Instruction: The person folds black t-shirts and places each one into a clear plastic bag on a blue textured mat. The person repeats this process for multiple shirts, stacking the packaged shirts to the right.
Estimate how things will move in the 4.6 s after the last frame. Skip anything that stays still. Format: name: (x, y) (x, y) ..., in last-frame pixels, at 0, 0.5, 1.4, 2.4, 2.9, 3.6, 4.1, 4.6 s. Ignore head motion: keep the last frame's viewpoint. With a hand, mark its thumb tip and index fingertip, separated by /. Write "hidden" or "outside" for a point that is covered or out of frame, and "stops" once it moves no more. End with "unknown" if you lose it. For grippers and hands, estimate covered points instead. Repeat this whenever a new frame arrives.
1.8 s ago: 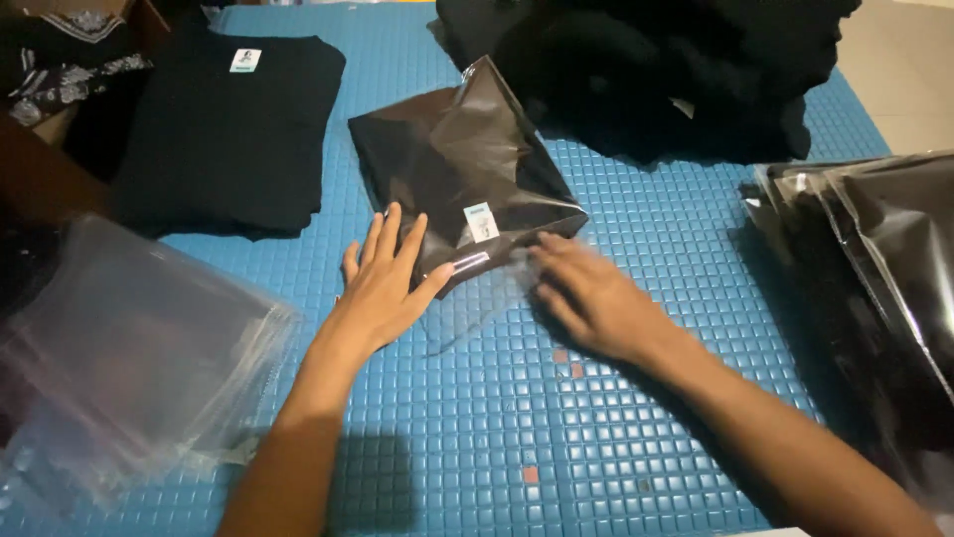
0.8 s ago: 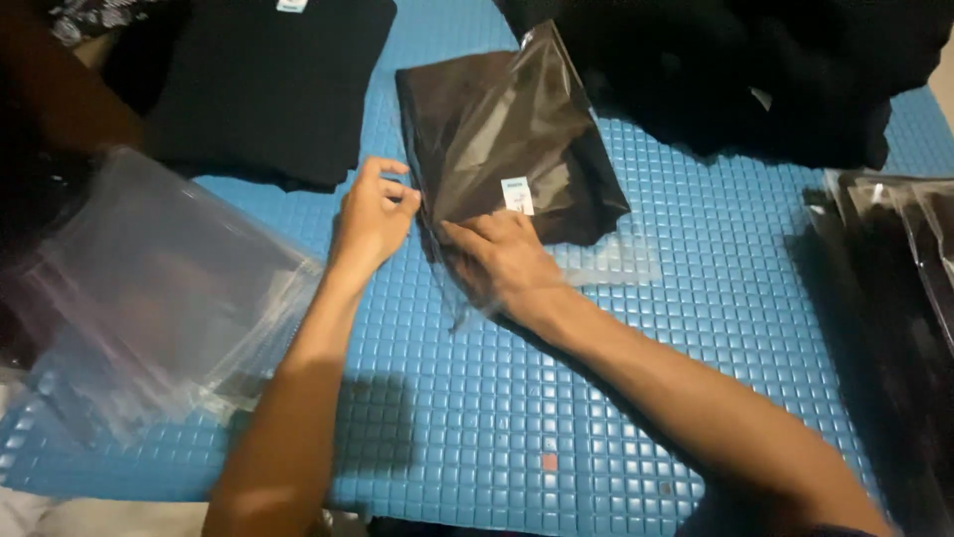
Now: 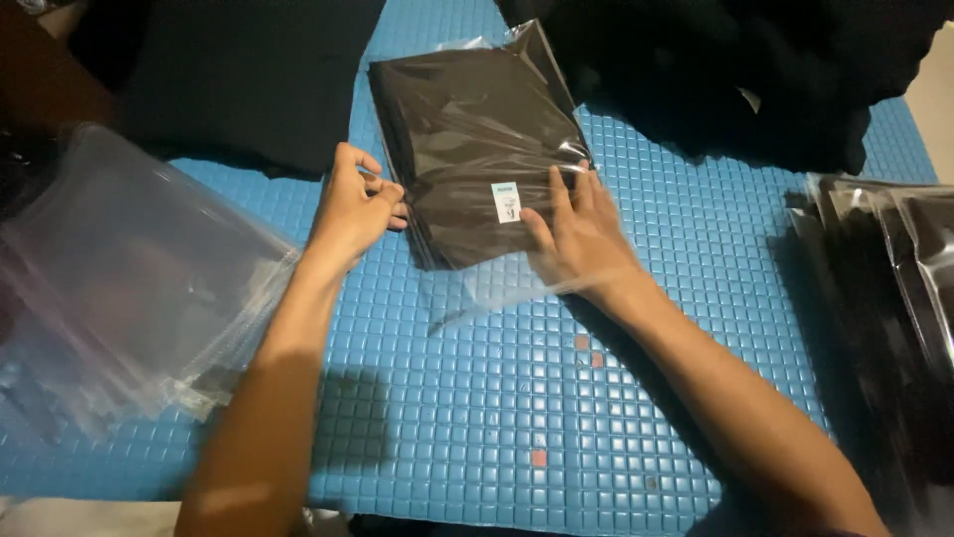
black t-shirt in clear plastic bag: (480, 164) (483, 154) (490, 152) (499, 171) (511, 207) (515, 241) (527, 261) (535, 264)
left hand: (392, 187)/(376, 169) (391, 188)/(382, 169) (401, 176)/(382, 168) (429, 210)/(405, 155) (482, 219)/(456, 171) (480, 182)/(454, 142) (500, 214)/(471, 174) (457, 225)/(413, 185)
right hand: (515, 213)/(554, 172) (511, 208)/(549, 162) (468, 247)/(478, 183) (610, 240)/(618, 198) (554, 229)/(562, 175) (548, 186)/(558, 142) (564, 242)/(565, 199) (636, 244)/(648, 231)

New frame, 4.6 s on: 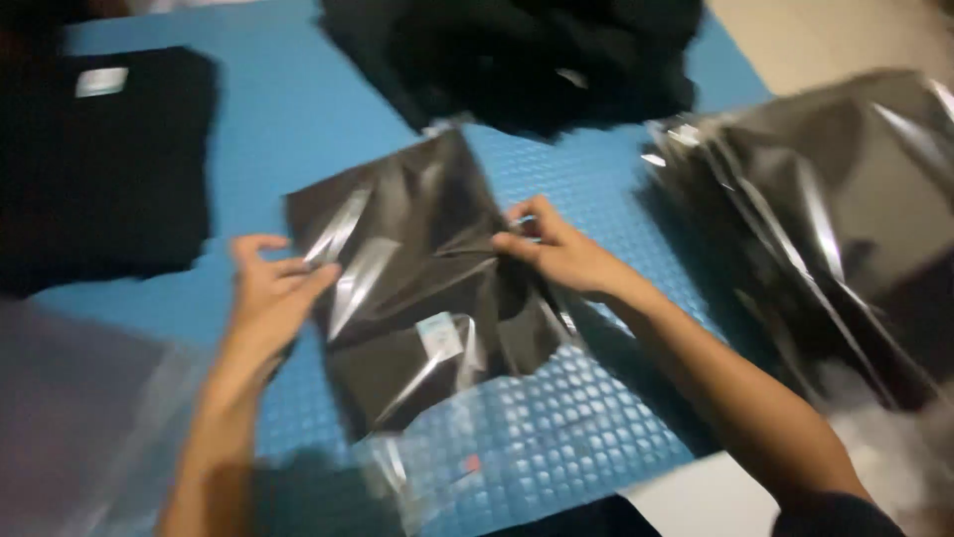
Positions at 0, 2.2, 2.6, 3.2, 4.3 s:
folded black t-shirt with white label: (92, 167) (92, 167) (92, 167) (92, 167) (269, 176)
stack of folded black t-shirts: (92, 179) (92, 179) (92, 179) (92, 179) (263, 187)
left hand: (331, 270)/(280, 245) (404, 433)/(434, 414) (361, 367)/(361, 317) (269, 215)/(247, 172) (292, 216)/(248, 168)

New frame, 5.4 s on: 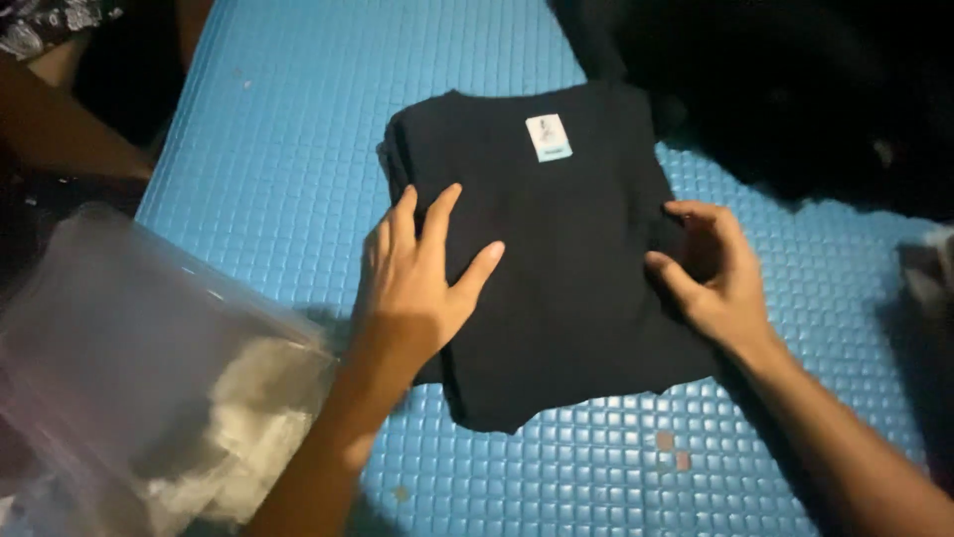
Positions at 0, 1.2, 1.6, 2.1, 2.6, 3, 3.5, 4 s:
folded black t-shirt with white label: (540, 254) (574, 251) (561, 226) (431, 166) (594, 446) (652, 479) (656, 419) (658, 385)
stack of folded black t-shirts: (525, 261) (559, 272) (547, 314) (418, 174) (399, 116) stops
left hand: (496, 250)/(455, 188) (573, 356)/(595, 302) (533, 303)/(555, 265) (407, 262)/(431, 174) outside (626, 468)/(630, 369) (608, 387)/(591, 306) (586, 353)/(576, 266)
right hand: (653, 258)/(672, 214) (707, 268)/(702, 211) (622, 411)/(644, 336) (473, 275)/(474, 221) (547, 247)/(553, 172) (701, 329)/(688, 263) (631, 418)/(626, 332) (668, 346)/(661, 264)

